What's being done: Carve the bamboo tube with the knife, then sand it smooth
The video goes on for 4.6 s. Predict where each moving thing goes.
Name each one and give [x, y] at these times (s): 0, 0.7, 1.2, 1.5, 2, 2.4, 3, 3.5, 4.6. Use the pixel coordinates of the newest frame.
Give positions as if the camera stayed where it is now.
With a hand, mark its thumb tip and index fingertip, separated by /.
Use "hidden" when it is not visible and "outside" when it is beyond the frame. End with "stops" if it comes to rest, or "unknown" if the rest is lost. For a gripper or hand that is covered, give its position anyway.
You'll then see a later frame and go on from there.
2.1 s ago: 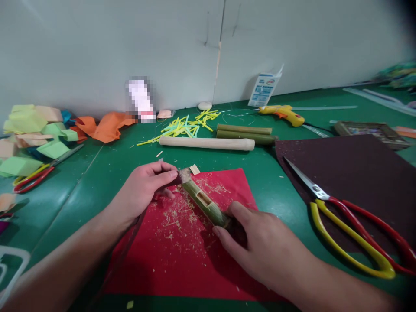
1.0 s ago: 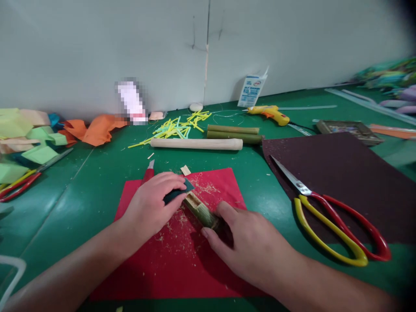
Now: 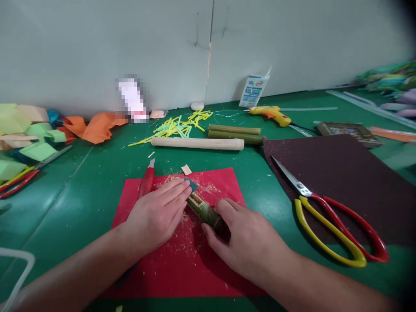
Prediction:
dark blue sandpaper strip: [156, 225] [150, 218] [147, 220] [152, 227] [156, 228] [150, 223] [155, 229] [156, 229] [147, 218]

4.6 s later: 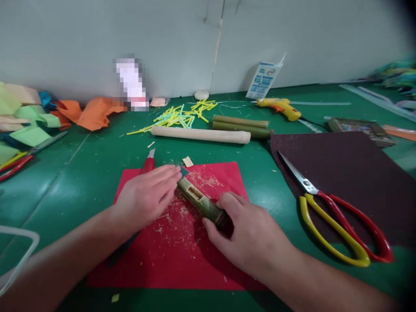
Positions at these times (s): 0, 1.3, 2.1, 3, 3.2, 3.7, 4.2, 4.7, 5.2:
dark blue sandpaper strip: [146, 211] [148, 217] [143, 210] [156, 220] [156, 221] [149, 216] [135, 217] [137, 220] [154, 221]
left hand: [179, 196]/[190, 184] [175, 192]/[185, 180] [177, 192]/[187, 180] [179, 195]/[191, 183] [178, 195]/[190, 182] [177, 196]/[189, 182] [165, 175]/[172, 167] [164, 173]/[171, 165] [181, 196]/[192, 185]
right hand: [212, 218]/[221, 219] [213, 216]/[222, 213] stops

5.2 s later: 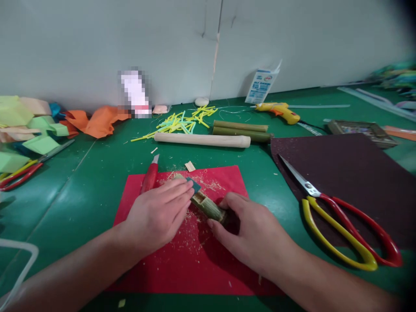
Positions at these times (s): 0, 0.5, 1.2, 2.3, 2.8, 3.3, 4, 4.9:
dark blue sandpaper strip: [158, 224] [156, 221] [160, 214] [148, 196] [153, 203] [155, 204] [149, 194] [156, 204]
left hand: [184, 199]/[195, 188] [182, 197]/[192, 186] [187, 203]/[190, 185] [181, 192]/[188, 184] [180, 193]/[187, 183] [179, 193]/[188, 186] [181, 193]/[188, 188] [183, 193]/[190, 189]

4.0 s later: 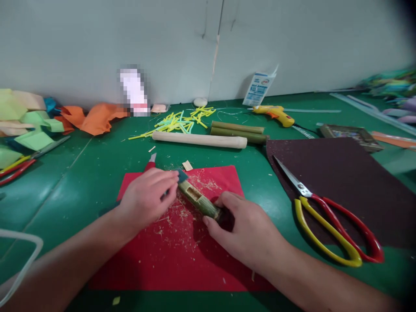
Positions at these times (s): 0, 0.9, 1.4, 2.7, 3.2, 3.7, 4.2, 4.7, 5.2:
dark blue sandpaper strip: [146, 192] [153, 203] [150, 202] [144, 193] [144, 193] [141, 191] [142, 193] stops

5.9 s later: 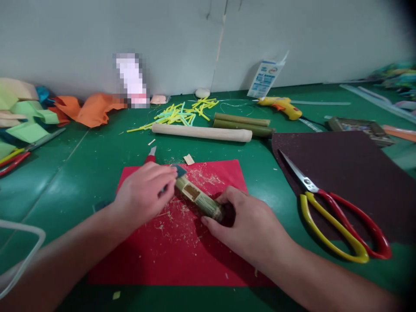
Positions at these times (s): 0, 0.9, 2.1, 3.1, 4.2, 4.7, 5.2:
dark blue sandpaper strip: [140, 189] [142, 195] [139, 188] [146, 191] [143, 195] [150, 199] [144, 197]

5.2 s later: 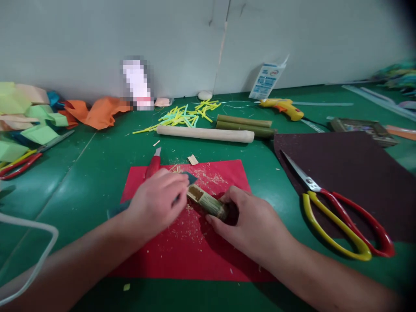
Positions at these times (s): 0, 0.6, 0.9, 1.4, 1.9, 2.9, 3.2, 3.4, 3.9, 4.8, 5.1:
green bamboo tube with a carved slot: [203, 198] [204, 200] [204, 199] [202, 196] [205, 190] [205, 194] [205, 195] [204, 192] [206, 196] [203, 193] [203, 193]
dark blue sandpaper strip: [153, 195] [156, 197] [159, 199] [152, 189] [151, 186] [162, 194] [166, 196] [152, 184] [168, 201] [136, 204] [146, 199]
left hand: [184, 189]/[190, 186] [182, 188]/[189, 184] [185, 191]/[194, 186] [183, 184]/[188, 177] [181, 179]/[188, 170] [193, 190]/[203, 182] [195, 193]/[204, 185] [192, 189]/[202, 183] [195, 195]/[204, 188] [167, 161]/[176, 164] [180, 176]/[188, 169]
right hand: [216, 216]/[225, 209] [217, 215]/[225, 210] [217, 213]/[223, 209] [216, 215]/[225, 209] [220, 206]/[223, 201] [216, 213]/[225, 213] stops

